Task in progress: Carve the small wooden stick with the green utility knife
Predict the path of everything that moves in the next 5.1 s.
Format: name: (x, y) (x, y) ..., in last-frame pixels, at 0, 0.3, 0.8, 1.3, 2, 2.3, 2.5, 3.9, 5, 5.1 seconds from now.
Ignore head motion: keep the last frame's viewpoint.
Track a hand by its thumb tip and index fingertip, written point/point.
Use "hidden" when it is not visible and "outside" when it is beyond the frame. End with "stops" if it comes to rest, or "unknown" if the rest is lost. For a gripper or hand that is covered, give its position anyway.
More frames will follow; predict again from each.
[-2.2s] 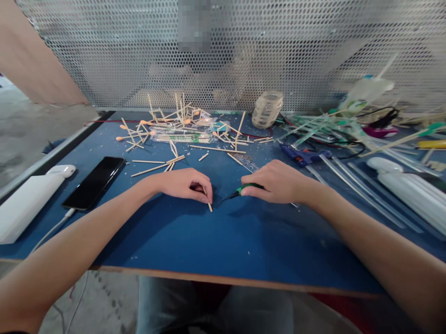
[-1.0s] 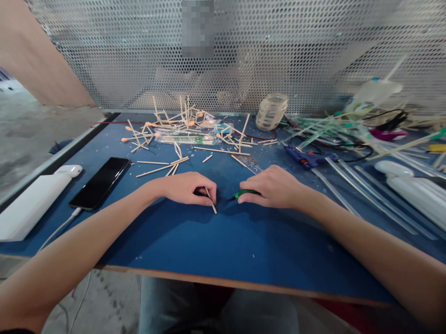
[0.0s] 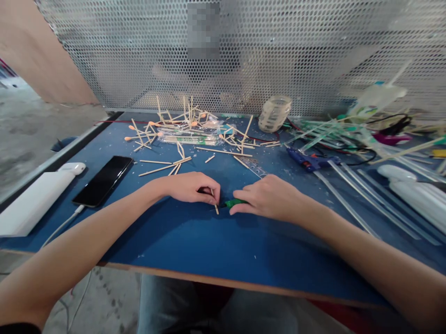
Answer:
green utility knife: (234, 202) (236, 204) (235, 205) (238, 204) (245, 197) (246, 197) (245, 197) (246, 202) stops
right hand: (232, 208)/(245, 200) (231, 208)/(244, 204) (234, 207)/(245, 205) (236, 205)/(248, 205) (235, 204)/(245, 204) (237, 202)/(251, 202) (236, 203)/(249, 203) (239, 207)/(251, 208) (240, 205)/(253, 204) (239, 206)/(253, 205)

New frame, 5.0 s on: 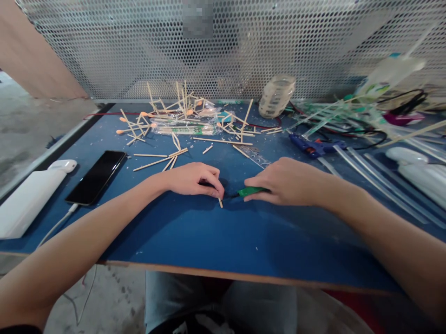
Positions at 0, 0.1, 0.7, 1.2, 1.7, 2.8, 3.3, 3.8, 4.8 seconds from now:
green utility knife: (247, 191) (246, 193) (248, 192) (251, 190) (242, 196) (244, 202) (247, 198) (242, 204) (248, 198)
small wooden stick: (219, 197) (218, 197) (218, 196) (219, 197) (220, 198) (214, 204) stops
left hand: (222, 197)/(219, 202) (221, 198)/(219, 204) (222, 198)/(219, 204) (221, 197)/(220, 204) (221, 198)/(221, 204) (216, 206)/(214, 211) stops
right hand: (239, 197)/(253, 195) (239, 198)/(253, 196) (241, 197)/(256, 197) (239, 198)/(250, 198) (238, 199)/(250, 198) (238, 206)/(249, 205) stops

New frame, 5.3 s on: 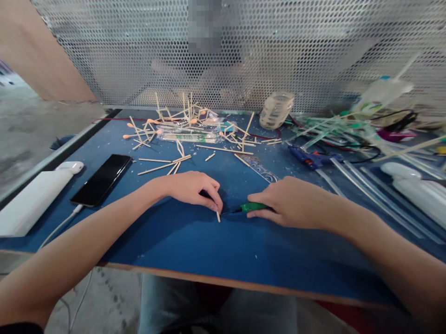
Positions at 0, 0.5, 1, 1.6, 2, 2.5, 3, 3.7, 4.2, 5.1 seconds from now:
right hand: (245, 211)/(258, 213) (242, 211)/(249, 212) (241, 210)/(249, 212) (241, 210)/(252, 215) (241, 213)/(253, 215) (242, 211)/(256, 216) (239, 210)/(252, 212) (241, 210)/(256, 212) (241, 211)/(254, 211) (241, 209)/(253, 210)

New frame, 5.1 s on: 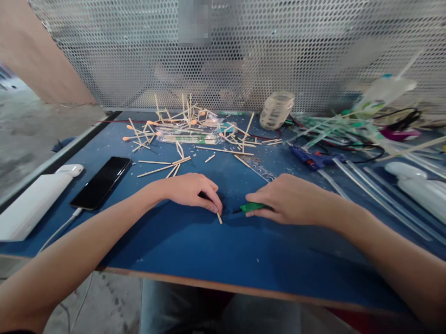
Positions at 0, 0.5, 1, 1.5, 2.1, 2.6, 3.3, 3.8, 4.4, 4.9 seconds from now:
green utility knife: (249, 207) (244, 212) (243, 211) (242, 212) (239, 214) (245, 210) (242, 214) (241, 215) (241, 214) (248, 211)

